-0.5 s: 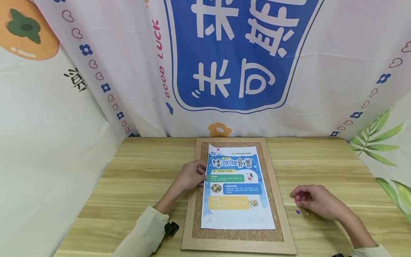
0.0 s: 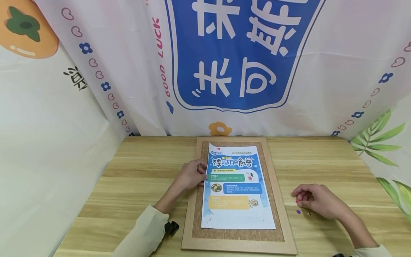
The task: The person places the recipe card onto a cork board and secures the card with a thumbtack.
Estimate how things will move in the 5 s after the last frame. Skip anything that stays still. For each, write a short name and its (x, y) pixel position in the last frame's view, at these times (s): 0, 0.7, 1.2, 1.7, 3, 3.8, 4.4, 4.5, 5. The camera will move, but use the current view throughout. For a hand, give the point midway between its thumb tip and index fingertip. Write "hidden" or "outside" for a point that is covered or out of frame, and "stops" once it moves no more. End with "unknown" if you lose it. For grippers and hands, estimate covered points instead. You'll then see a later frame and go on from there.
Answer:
pink thumbtack: (299, 197) (299, 197) (295, 193) (294, 190) (280, 181) (274, 176) (270, 172) (268, 172) (264, 168)
right hand: (288, 201) (288, 200) (285, 196) (283, 193) (271, 183) (265, 179) (261, 175) (260, 173) (255, 170)

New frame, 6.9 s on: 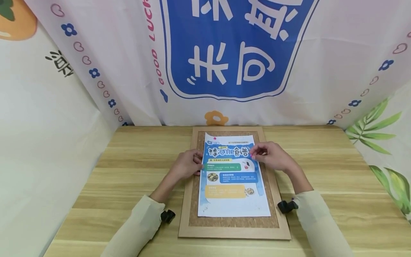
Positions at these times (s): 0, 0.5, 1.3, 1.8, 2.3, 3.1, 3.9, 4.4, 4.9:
pink thumbtack: (254, 153) (253, 154) (248, 154) (247, 152) (245, 148) (242, 142) (241, 139) stops
right hand: (245, 156) (245, 157) (240, 156) (239, 155) (238, 150) (235, 143) (233, 138) stops

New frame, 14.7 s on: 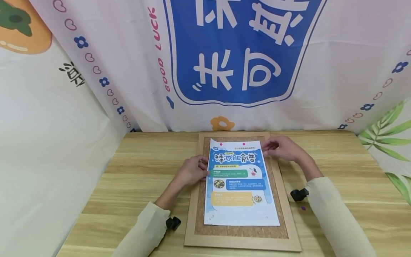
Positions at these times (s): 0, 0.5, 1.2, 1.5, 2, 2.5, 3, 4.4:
right hand: (258, 150) (265, 156) (276, 168) (281, 175) (287, 185) (291, 193) (294, 200) (291, 202)

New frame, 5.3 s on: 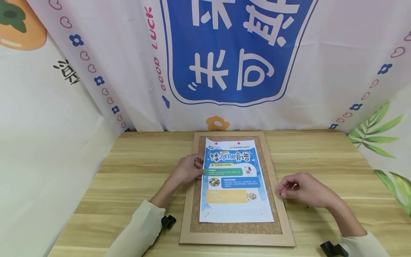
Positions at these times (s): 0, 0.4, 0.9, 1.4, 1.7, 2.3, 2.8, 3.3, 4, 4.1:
purple thumbtack: (281, 194) (272, 193) (261, 195) (249, 197) (244, 198) (231, 203) (221, 205) (215, 210) (215, 215) (215, 216)
right hand: (273, 193) (266, 192) (254, 195) (244, 196) (238, 198) (225, 203) (215, 205) (210, 211) (210, 214) (210, 215)

